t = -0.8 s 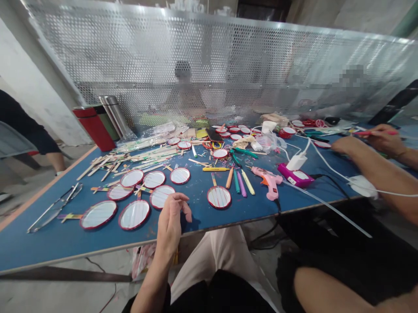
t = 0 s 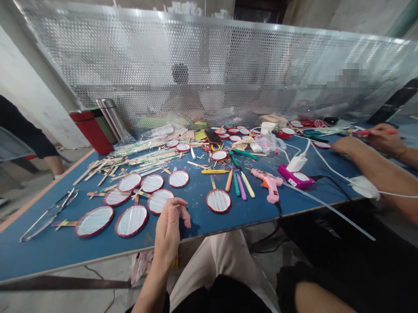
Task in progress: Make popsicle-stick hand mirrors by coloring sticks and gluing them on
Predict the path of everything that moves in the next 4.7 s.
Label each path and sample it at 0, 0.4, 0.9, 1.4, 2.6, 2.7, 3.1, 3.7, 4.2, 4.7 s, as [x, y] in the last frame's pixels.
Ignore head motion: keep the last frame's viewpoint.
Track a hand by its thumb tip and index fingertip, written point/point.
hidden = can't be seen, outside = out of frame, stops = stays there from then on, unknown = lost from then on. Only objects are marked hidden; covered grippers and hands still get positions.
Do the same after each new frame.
yellow marker: [214, 172] [214, 172] [214, 172] [214, 172] [214, 172] [214, 172] [214, 172] [212, 173] [222, 172] [221, 176]
left hand: [172, 204]/[186, 205] [195, 206]/[197, 213] [203, 210]/[207, 213] [205, 212]/[208, 217] [193, 196]/[191, 211] [193, 197]/[186, 212] [194, 203]/[188, 208] [196, 198]/[189, 209] stops

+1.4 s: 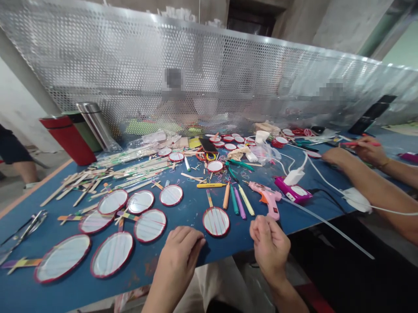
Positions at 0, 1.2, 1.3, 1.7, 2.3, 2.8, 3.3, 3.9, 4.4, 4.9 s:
yellow marker: [210, 185] [210, 185] [210, 185] [210, 185] [208, 187] [219, 186] [218, 191] [224, 192] [229, 194] [228, 193]
orange marker: [227, 196] [227, 196] [227, 196] [227, 196] [227, 196] [227, 196] [227, 196] [230, 206] [236, 204] [235, 199]
left hand: [202, 238]/[205, 244] [188, 222]/[186, 239] [188, 223]/[180, 242] [190, 229]/[183, 235] [191, 223]/[183, 236] [191, 222]/[184, 236] [192, 221]/[185, 234] [192, 221]/[185, 235] [192, 221]/[185, 234] [198, 222]/[197, 226]
right hand: [258, 218]/[257, 236] [266, 183]/[265, 191] [270, 184]/[271, 193] [240, 181]/[240, 186] [213, 187]/[215, 183] [223, 180]/[224, 182] [220, 187]/[217, 188] [224, 201]/[224, 204] [228, 191]/[227, 196] [212, 245]/[217, 209]

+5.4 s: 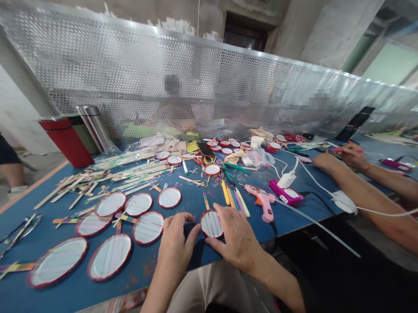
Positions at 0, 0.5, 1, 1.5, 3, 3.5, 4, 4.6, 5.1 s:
pink hot glue gun: [263, 200] [263, 200] [263, 200] [263, 200] [269, 195] [256, 222] [276, 225] [266, 219] [235, 229]
short wooden stick: [199, 183] [199, 183] [198, 183] [193, 201] [189, 229] [190, 232] [192, 228] [190, 228] [190, 225]
left hand: [196, 224]/[193, 222] [195, 224]/[194, 222] [192, 226]/[195, 232] [186, 226]/[182, 215] [186, 225]/[184, 235] [186, 229]/[187, 231] [192, 230]/[188, 233] [186, 230]/[187, 233] [186, 227]/[187, 230]
right hand: [207, 239]/[212, 205] [209, 192]/[210, 194] [200, 187]/[199, 181] [198, 201]/[198, 202] [262, 202]/[263, 203] [250, 232]/[254, 231] [256, 235]/[257, 225] [247, 226]/[246, 216] [230, 233]/[224, 235]

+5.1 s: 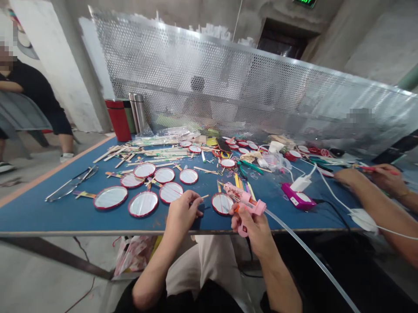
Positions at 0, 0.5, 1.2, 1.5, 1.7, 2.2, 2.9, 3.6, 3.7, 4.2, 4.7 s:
pink hot glue gun: [244, 202] [233, 212] stops
right hand: [239, 206]/[232, 211] [228, 220]/[226, 223] [225, 220]/[228, 232] [224, 219]/[228, 233] [223, 218]/[225, 230] [223, 219]/[229, 233] [223, 219]/[226, 229] [223, 218]/[227, 233] [223, 218]/[227, 232] [222, 218]/[229, 233] [224, 218]/[231, 233]

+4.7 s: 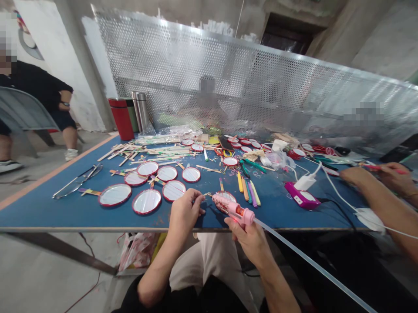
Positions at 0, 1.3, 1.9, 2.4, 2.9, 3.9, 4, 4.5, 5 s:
right hand: [227, 216]/[234, 231] [225, 216]/[230, 230] [225, 216]/[231, 230] [226, 216]/[231, 230] [226, 216]/[233, 232] [227, 216]/[229, 225] [227, 216]/[229, 225] [226, 219]/[228, 222] [224, 218]/[224, 223]

